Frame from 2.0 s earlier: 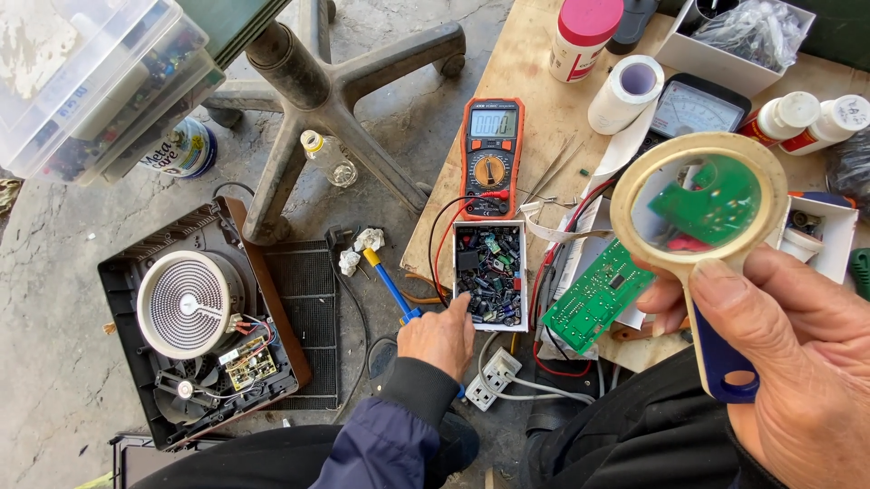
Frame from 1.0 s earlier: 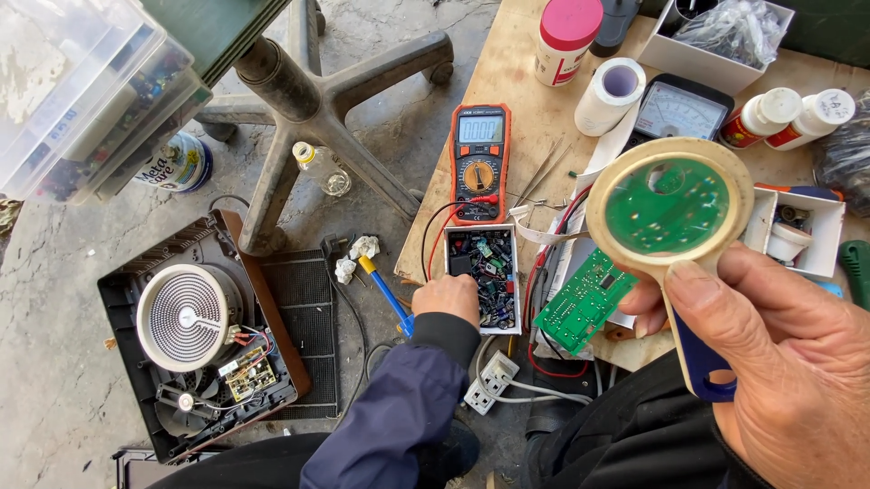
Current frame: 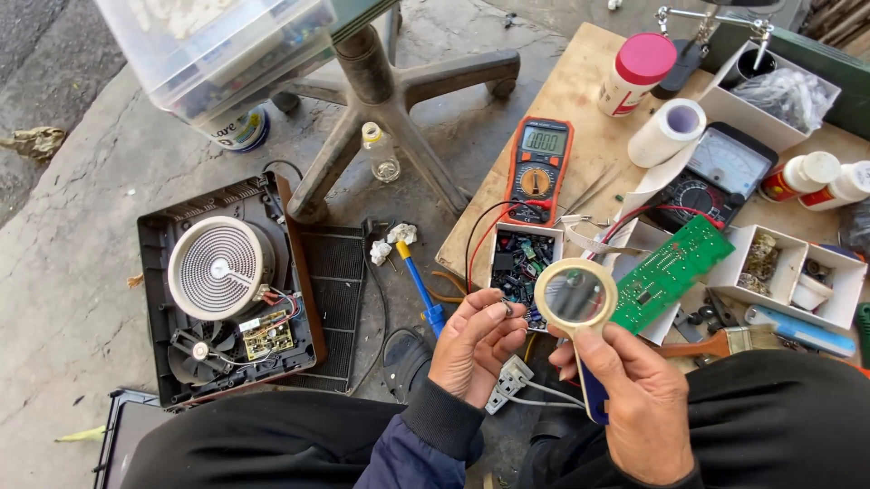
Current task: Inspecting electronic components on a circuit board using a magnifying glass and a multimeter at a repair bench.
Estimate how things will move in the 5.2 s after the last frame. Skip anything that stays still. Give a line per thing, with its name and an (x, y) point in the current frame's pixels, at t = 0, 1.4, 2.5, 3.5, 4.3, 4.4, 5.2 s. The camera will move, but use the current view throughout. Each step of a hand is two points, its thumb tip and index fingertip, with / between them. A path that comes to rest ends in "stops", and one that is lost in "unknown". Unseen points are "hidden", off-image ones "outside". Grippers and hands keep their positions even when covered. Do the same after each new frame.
magnifying glass with cream rim and blue handle: (579, 321) (523, 339) (518, 339) (517, 336) (520, 333) stops
left hand: (504, 309)/(499, 298) (505, 305)/(513, 286) (506, 308)/(511, 285) (505, 304)/(504, 298) (516, 307)/(513, 297) (515, 306)/(512, 299) (522, 312)/(516, 293)
right hand: (584, 333)/(559, 333) (529, 348)/(516, 371) (526, 352)/(512, 374) (522, 350)/(511, 371) (521, 347)/(509, 365) (523, 346)/(510, 365) (528, 342)/(512, 357)

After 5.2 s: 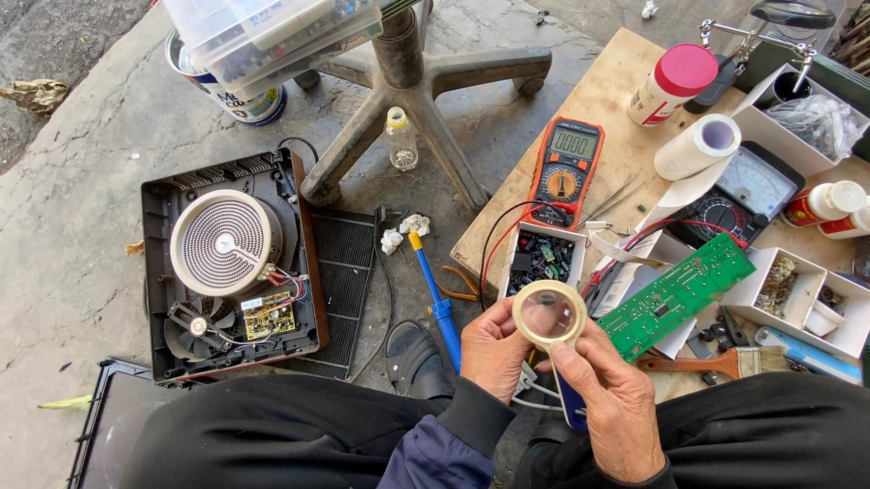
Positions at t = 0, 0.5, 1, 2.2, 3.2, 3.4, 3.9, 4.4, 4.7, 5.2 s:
magnifying glass with cream rim and blue handle: (555, 337) (645, 314) (649, 308) (632, 304) (658, 301) (656, 304) (625, 312) (586, 310) (565, 319) (628, 309)
small black electronic component: hidden hidden hidden hidden hidden (528, 265) (541, 281) (563, 291) (549, 300) (544, 304)
left hand: (549, 318)/(541, 298) (529, 294)/(528, 282) (512, 279)/(507, 279) (528, 292)/(524, 281) (514, 279)/(511, 271) (528, 272)/(526, 263) (537, 287)/(535, 276) (549, 296)/(551, 286) (541, 295)/(542, 291) (546, 307)/(541, 300)
right hand: (560, 349)/(540, 363) (647, 321)/(625, 303) (653, 316)/(629, 298) (635, 310)/(613, 295) (662, 306)/(634, 285) (661, 310)/(633, 289) (632, 318)/(606, 306) (591, 320)/(568, 321) (573, 329)/(550, 319) (632, 313)/(611, 304)

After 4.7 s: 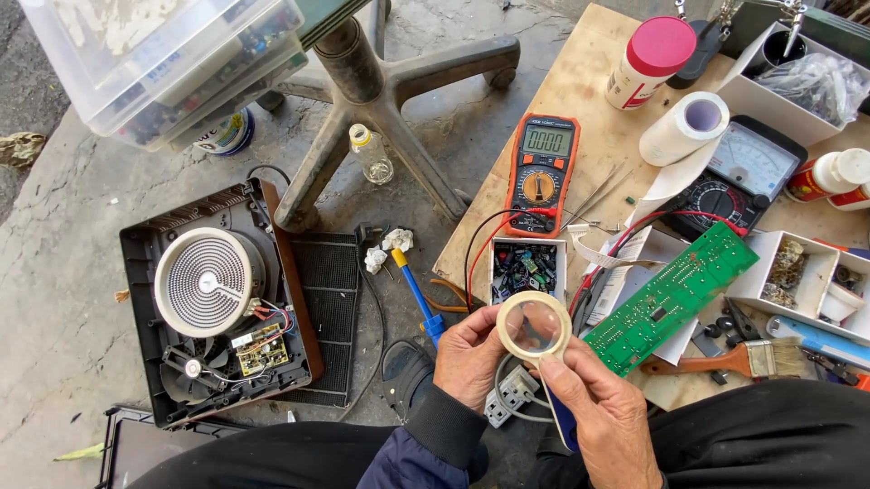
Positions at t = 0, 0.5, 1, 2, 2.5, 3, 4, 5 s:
magnifying glass with cream rim and blue handle: (541, 350) (611, 330) (618, 326) (611, 334) (588, 345) (589, 357) (578, 361) (577, 363)
small black electronic component: hidden hidden hidden (527, 303) (519, 320) stops
left hand: (518, 321)/(521, 312) (528, 328)/(524, 319) (503, 301)/(503, 280) (518, 303)/(523, 302) (510, 323)/(526, 299) (518, 340)/(522, 307) stops
right hand: (549, 363)/(525, 351) (615, 336)/(593, 324) (625, 331)/(597, 322) (615, 340)/(587, 337) (600, 359)/(567, 344) (601, 374)/(569, 353) (589, 374)/(560, 352) (588, 376)/(558, 356)

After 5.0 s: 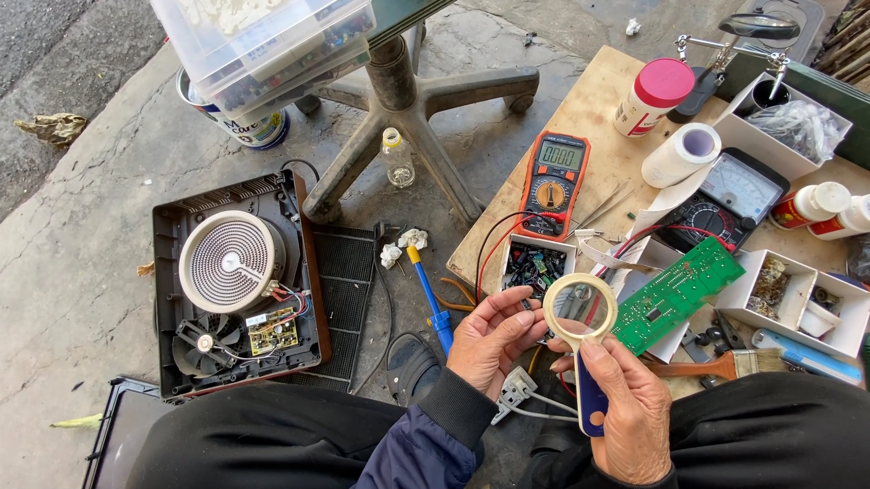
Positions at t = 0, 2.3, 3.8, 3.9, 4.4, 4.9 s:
magnifying glass with cream rim and blue handle: (582, 334) (560, 439) (546, 337) (546, 337) (519, 350) (503, 358)
small black electronic component: (526, 304) (680, 363) (494, 320) (494, 320) (498, 324) (499, 330)
left hand: (530, 317)/(529, 292) (692, 379)/(676, 350) (497, 326)/(495, 310) (497, 326)/(495, 310) (504, 330)/(497, 315) (507, 336)/(494, 315)
right hand: (591, 343)/(565, 330) (658, 472)/(619, 439) (550, 342)/(526, 340) (548, 343)/(527, 339) (520, 358)/(504, 342) (505, 371)/(495, 365)

